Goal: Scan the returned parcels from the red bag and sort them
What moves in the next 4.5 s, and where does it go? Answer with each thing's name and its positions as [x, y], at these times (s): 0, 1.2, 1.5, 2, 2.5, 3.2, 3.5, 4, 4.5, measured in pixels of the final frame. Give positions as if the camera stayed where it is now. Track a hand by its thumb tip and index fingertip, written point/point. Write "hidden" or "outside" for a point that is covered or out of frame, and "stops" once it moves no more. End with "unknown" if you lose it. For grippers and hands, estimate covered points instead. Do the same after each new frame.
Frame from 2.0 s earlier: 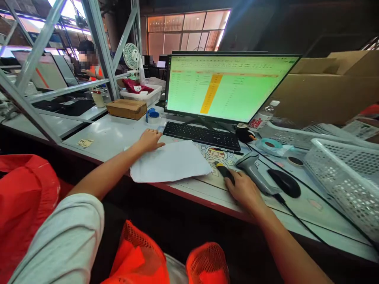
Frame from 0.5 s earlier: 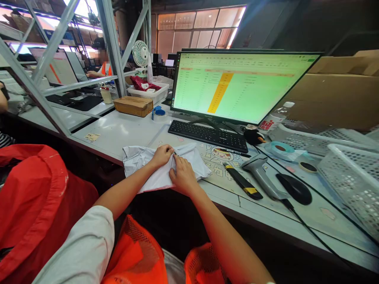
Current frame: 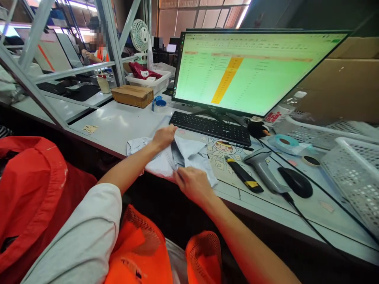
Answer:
white plastic mailer bag: [173, 159] [165, 166] [169, 166] [165, 167] [167, 162] [165, 156] [162, 152] [168, 155] [168, 156]
black and yellow utility knife: [244, 175] [244, 175] [237, 169] [188, 173] [229, 173] [249, 183] stops
left hand: [175, 128]/[172, 130] [166, 160]/[166, 162] [169, 155]/[169, 158] [165, 159]/[166, 161] [174, 161]/[169, 156] [157, 123]/[159, 127] [154, 114]/[154, 116] [173, 155]/[173, 157] [166, 166]/[170, 142]
right hand: [175, 172]/[179, 179] [186, 159]/[182, 160] [234, 168]/[243, 164] [187, 176]/[184, 171] [227, 173]/[228, 166] [159, 171]/[160, 172] [159, 189]/[167, 186] [173, 164]/[167, 163] [183, 145]/[182, 145]

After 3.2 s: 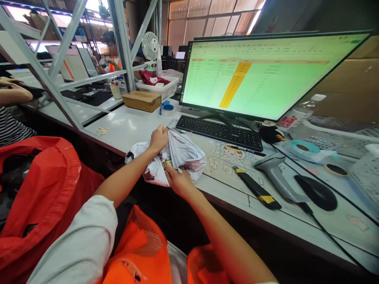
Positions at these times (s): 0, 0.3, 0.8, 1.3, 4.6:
yellow Sbeauty packet with handwriting: hidden hidden hidden [179, 160] [188, 161]
left hand: [163, 127]/[165, 130] [161, 118]/[161, 120] [179, 157]/[178, 159] [172, 168]/[176, 145] [191, 178]/[193, 158]
right hand: [165, 172]/[165, 174] [164, 190]/[172, 188] [178, 166]/[172, 165] [189, 147]/[188, 148] [242, 202]/[233, 192]

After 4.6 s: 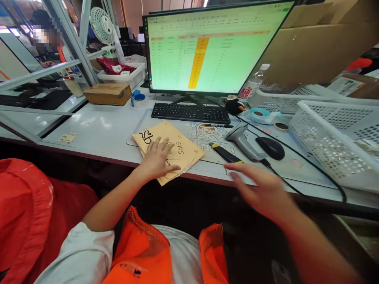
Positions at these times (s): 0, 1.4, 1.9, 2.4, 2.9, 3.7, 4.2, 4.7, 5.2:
gray barcode scanner: [244, 142] [244, 142] [244, 142] [244, 142] [242, 136] [258, 135] [258, 135] [258, 135] [249, 138]
yellow Sbeauty packet with handwriting: [168, 150] [164, 144] [124, 139] [108, 139] stops
yellow packet with barcode label: hidden hidden [199, 129] [183, 141] [188, 143] [203, 141] hidden [202, 116] [195, 110]
yellow packet with barcode label: hidden hidden [194, 149] [200, 157] stops
left hand: [174, 166]/[172, 146] [136, 131]/[136, 134] [100, 133]/[99, 134] [164, 144]/[165, 137] [200, 181]/[201, 162] [177, 159]/[181, 160] [176, 131]/[173, 124] [172, 117]/[167, 119] [167, 109]/[165, 112]
right hand: [219, 176]/[211, 169] [186, 144]/[192, 132] [211, 133]/[215, 127] [208, 142]/[205, 141] [238, 146]/[249, 141] [218, 156]/[220, 134] [211, 141]/[208, 135] [221, 141]/[220, 139] [241, 145]/[251, 138]

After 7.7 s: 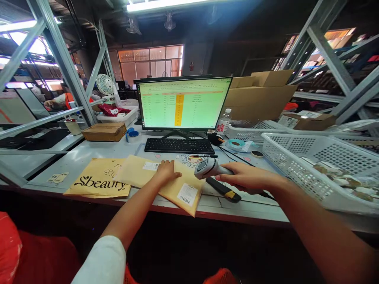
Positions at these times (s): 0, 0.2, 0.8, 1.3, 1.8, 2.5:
gray barcode scanner: [211, 169] [213, 170] [213, 169] [203, 168] [227, 168] [235, 173]
yellow packet with barcode label: [182, 187] [183, 188] [169, 176] [164, 179] [135, 181] [138, 179]
left hand: [181, 175]/[173, 164] [181, 175]/[176, 171] [157, 170]/[157, 168] [152, 174]/[151, 176] [120, 169]/[118, 169] [122, 169]/[120, 170]
right hand: [213, 179]/[217, 178] [214, 180]/[218, 178] [213, 180]/[220, 181] [204, 175]/[208, 174] [227, 172]/[232, 169] [194, 154]/[195, 147]

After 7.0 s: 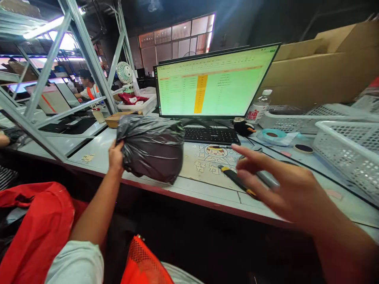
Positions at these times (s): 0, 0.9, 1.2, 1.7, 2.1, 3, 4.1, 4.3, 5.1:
black and yellow utility knife: [239, 181] [239, 181] [239, 181] [239, 181] [239, 181] [236, 174] [231, 171] [236, 178] [236, 178]
gray barcode scanner: [261, 174] [248, 147] [224, 157] [258, 158] [259, 163] stops
black plastic parcel: hidden [179, 166] [179, 166] [181, 173] [180, 171] [171, 167] [166, 177] [162, 176] [164, 180]

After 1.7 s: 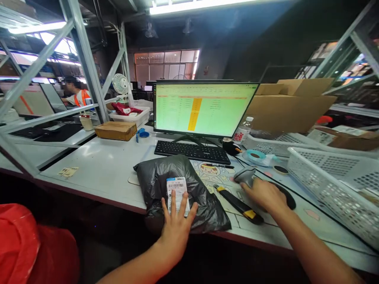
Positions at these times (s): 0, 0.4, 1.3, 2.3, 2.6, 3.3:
black and yellow utility knife: [239, 205] [239, 205] [234, 196] [228, 192] [238, 203] [238, 203]
black plastic parcel: [178, 193] [176, 191] [168, 186] [164, 199] [159, 198] [163, 203]
left hand: [188, 230]/[196, 202] [181, 227]/[195, 202] [142, 176]/[133, 170] [166, 176]/[160, 172] [166, 166]/[167, 169] [156, 149]/[155, 146]
right hand: [239, 178]/[248, 180] [210, 162]/[212, 157] [233, 194]/[232, 188] [224, 190]/[226, 185] [168, 192]/[170, 179] [204, 227]/[200, 227]

